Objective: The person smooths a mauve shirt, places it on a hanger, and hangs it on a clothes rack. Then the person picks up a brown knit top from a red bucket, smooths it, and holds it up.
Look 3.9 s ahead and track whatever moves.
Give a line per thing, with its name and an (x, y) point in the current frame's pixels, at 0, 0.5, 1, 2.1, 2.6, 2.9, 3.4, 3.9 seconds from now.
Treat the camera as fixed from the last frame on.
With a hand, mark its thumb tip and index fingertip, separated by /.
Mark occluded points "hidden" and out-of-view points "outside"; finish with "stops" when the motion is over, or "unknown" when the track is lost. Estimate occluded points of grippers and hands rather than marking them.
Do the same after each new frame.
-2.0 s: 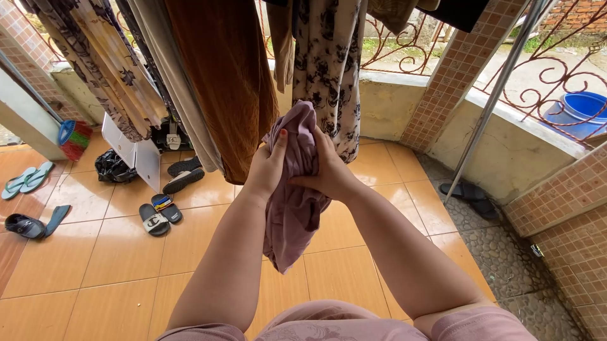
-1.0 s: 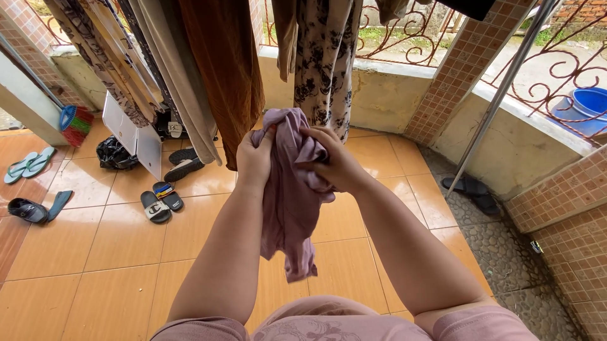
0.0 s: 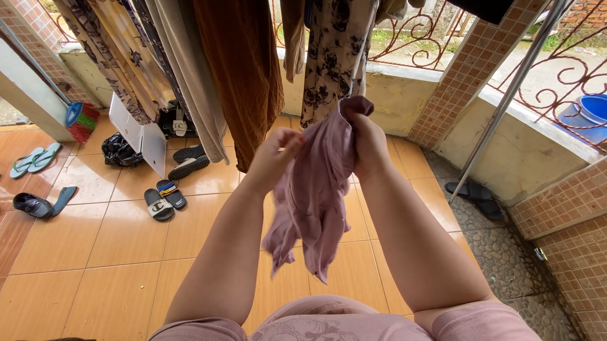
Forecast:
mauve shirt: (316, 185) (326, 185) (313, 177) (307, 190) (313, 196) (320, 198) (313, 203) (304, 208)
left hand: (301, 140)/(301, 137) (303, 145)/(305, 140) (277, 122)/(292, 131) (288, 125)/(295, 129) (320, 145)/(308, 149) (316, 148)/(319, 146) (299, 138)/(300, 140) (300, 141)/(299, 145)
right hand: (346, 113)/(346, 120) (344, 99)/(340, 105) (347, 107)/(344, 111) (305, 160)/(309, 145) (322, 129)/(323, 133) (328, 134)/(328, 133) (314, 139)/(319, 128) (309, 150)/(314, 145)

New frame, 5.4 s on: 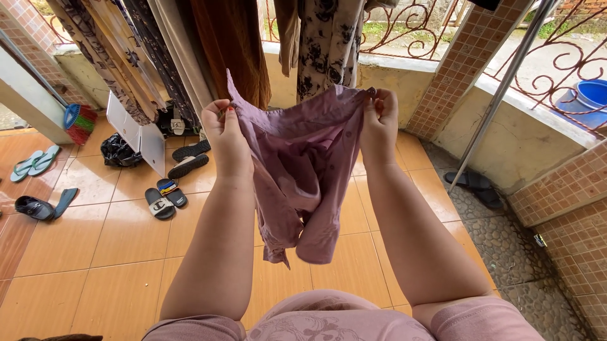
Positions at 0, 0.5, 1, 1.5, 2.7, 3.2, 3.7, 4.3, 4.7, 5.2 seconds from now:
mauve shirt: (300, 170) (325, 186) (309, 200) (297, 194) (304, 187) (305, 197) (310, 200) (308, 199) (306, 206) (304, 199)
left hand: (227, 111)/(226, 103) (323, 148)/(318, 142) (303, 131)/(302, 134) (283, 140)/(291, 117) (296, 135)/(295, 131) (296, 136)/(295, 132) (304, 142)/(304, 134) (302, 144)/(303, 138) (299, 139)/(292, 120) (305, 135)/(297, 126)
right hand: (370, 99)/(368, 97) (341, 105)/(342, 107) (309, 136)/(311, 132) (297, 151)/(306, 147) (308, 136)/(310, 137) (309, 138)/(312, 134) (310, 140)/(312, 133) (307, 136)/(308, 136) (310, 134)/(306, 133) (312, 130)/(312, 129)

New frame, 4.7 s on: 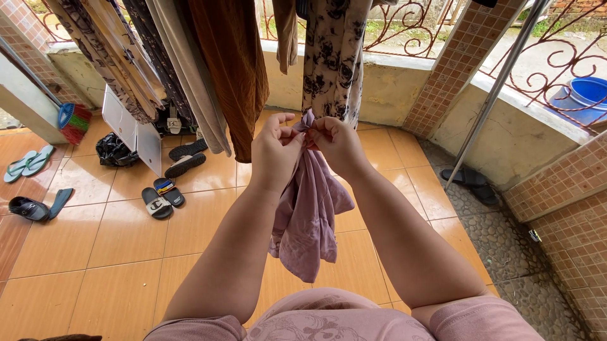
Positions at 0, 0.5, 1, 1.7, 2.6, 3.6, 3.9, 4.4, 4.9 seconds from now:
mauve shirt: (307, 204) (305, 197) (306, 198) (291, 192) (307, 196) (299, 167) (290, 184) (292, 168) (296, 169)
left hand: (300, 137)/(292, 118) (305, 132)/(297, 124) (296, 147)/(294, 124) (271, 120)/(281, 117) (284, 156)/(277, 141) (244, 124)/(236, 113) (237, 128)/(241, 125) (247, 137)/(242, 119) (234, 136)/(235, 132)
right hand: (310, 131)/(307, 131) (313, 128)/(312, 126) (310, 127)/(307, 125) (303, 157)/(299, 151) (335, 142)/(327, 117) (329, 131)/(329, 111) (337, 149)/(337, 138) (335, 156)/(331, 124) (340, 140)/(347, 106)

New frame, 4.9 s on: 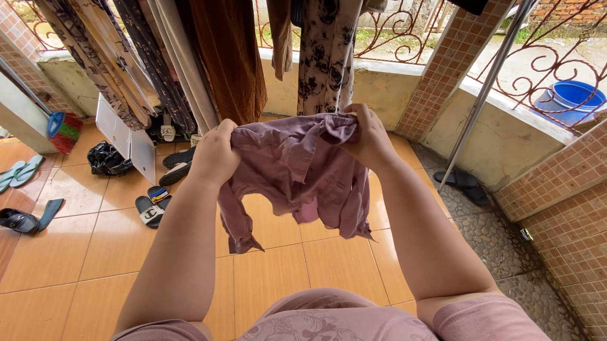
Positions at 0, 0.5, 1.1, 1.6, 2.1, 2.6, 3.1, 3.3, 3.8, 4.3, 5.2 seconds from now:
mauve shirt: (296, 172) (298, 165) (301, 174) (314, 176) (325, 156) (334, 170) (335, 193) (319, 208) (317, 179) (336, 199) (302, 170)
left hand: (234, 141)/(235, 137) (220, 139)/(222, 121) (225, 162)/(225, 171) (278, 194)/(274, 169) (284, 206)/(270, 201) (283, 197)/(288, 186) (307, 176)/(312, 181) (306, 163)/(314, 164) (317, 198)/(299, 197) (314, 184)/(308, 162) (249, 142)/(259, 114)
right hand: (339, 143)/(345, 110) (361, 120)/(360, 110) (340, 118)/(337, 111) (357, 93)/(348, 85) (351, 102)/(350, 96) (369, 87)/(361, 97) (340, 150)/(329, 134) (319, 176)/(307, 166) (345, 129)/(338, 130) (346, 141)/(327, 112) (360, 127)/(346, 114)

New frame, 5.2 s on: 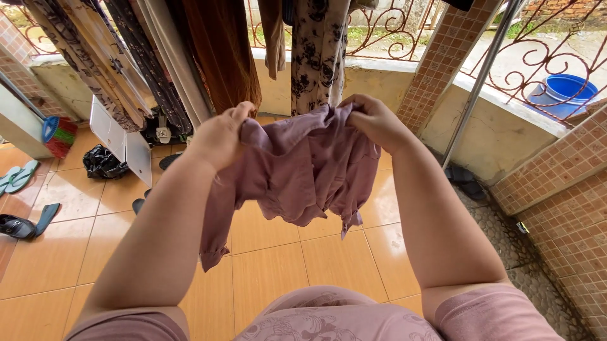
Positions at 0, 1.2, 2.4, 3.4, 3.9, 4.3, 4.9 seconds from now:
mauve shirt: (296, 166) (286, 161) (281, 152) (292, 177) (288, 178) (293, 189) (287, 177)
left hand: (243, 139)/(252, 111) (209, 119)/(205, 100) (167, 103)/(175, 99) (173, 124)/(199, 125) (190, 130)/(216, 118) (204, 146)/(215, 142) (213, 129)/(232, 121)
right hand: (352, 122)/(338, 109) (352, 78)/(354, 84) (379, 87)/(369, 82) (389, 114)/(369, 117) (373, 132)/(347, 112) (358, 131)/(359, 131) (355, 112)/(340, 104)

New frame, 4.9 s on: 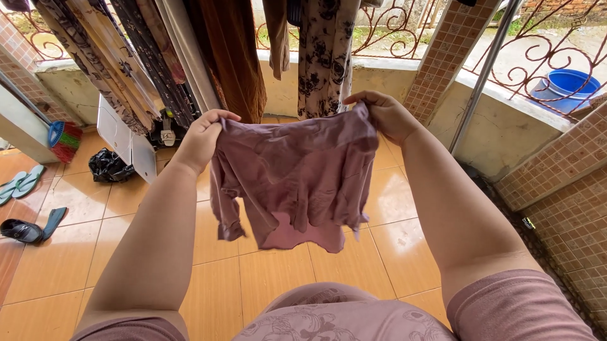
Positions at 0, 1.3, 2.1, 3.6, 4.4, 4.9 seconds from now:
mauve shirt: (294, 175) (307, 170) (301, 176) (298, 180) (291, 173) (295, 180)
left hand: (220, 129)/(239, 120) (259, 133)/(276, 129) (274, 127)/(281, 126) (278, 123)/(273, 123) (245, 129)/(249, 126) (252, 127)/(260, 127)
right hand: (360, 109)/(345, 102) (348, 91)/(346, 86) (313, 125)/(324, 104) (329, 130)/(319, 117) (340, 121)/(338, 119) (342, 134)/(337, 127)

